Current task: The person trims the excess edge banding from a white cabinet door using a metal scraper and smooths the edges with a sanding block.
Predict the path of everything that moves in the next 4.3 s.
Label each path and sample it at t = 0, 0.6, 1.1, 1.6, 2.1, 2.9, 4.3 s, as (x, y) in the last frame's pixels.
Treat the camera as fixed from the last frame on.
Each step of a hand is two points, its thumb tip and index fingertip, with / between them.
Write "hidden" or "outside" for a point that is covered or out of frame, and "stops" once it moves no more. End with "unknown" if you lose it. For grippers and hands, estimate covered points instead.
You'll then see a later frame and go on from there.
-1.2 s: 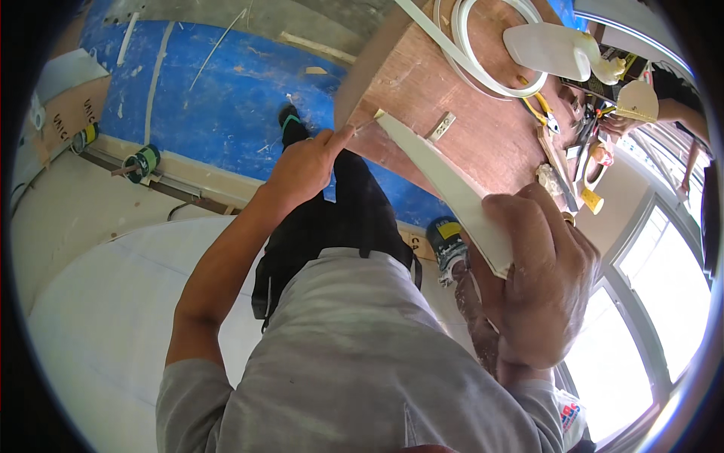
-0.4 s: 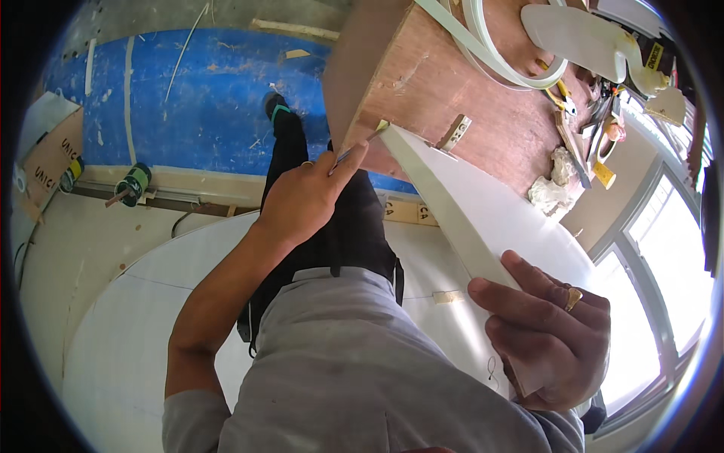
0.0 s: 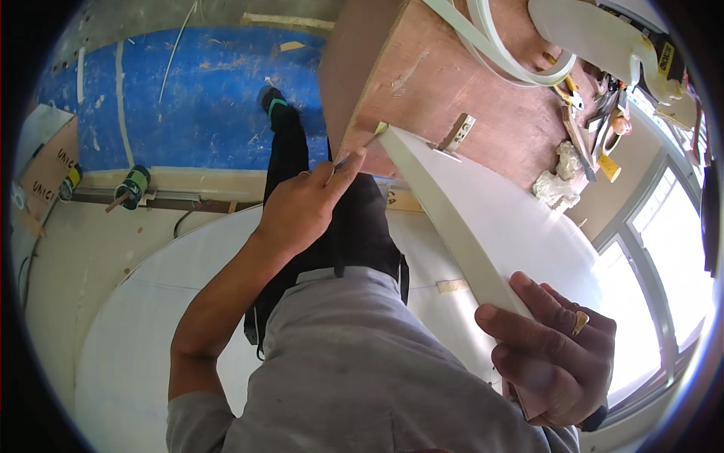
white cabinet door: (484, 221) (478, 218) (468, 227) (495, 302) (460, 306) (453, 293) (450, 286)
metal scraper: (355, 153) (351, 154) (352, 153) (347, 151) (366, 122) (362, 142) (368, 131)
left hand: (325, 187)/(360, 150) (320, 184)/(355, 154) (325, 185)/(357, 151) (329, 177)/(365, 139) (325, 162)/(358, 129) (323, 169)/(357, 139) (322, 167)/(359, 124)
right hand: (485, 356)/(513, 358) (484, 361)/(503, 364) (490, 350)/(495, 356) (488, 318)/(538, 331) (478, 294)/(546, 318) (490, 290)/(547, 333) (486, 293)/(548, 311)

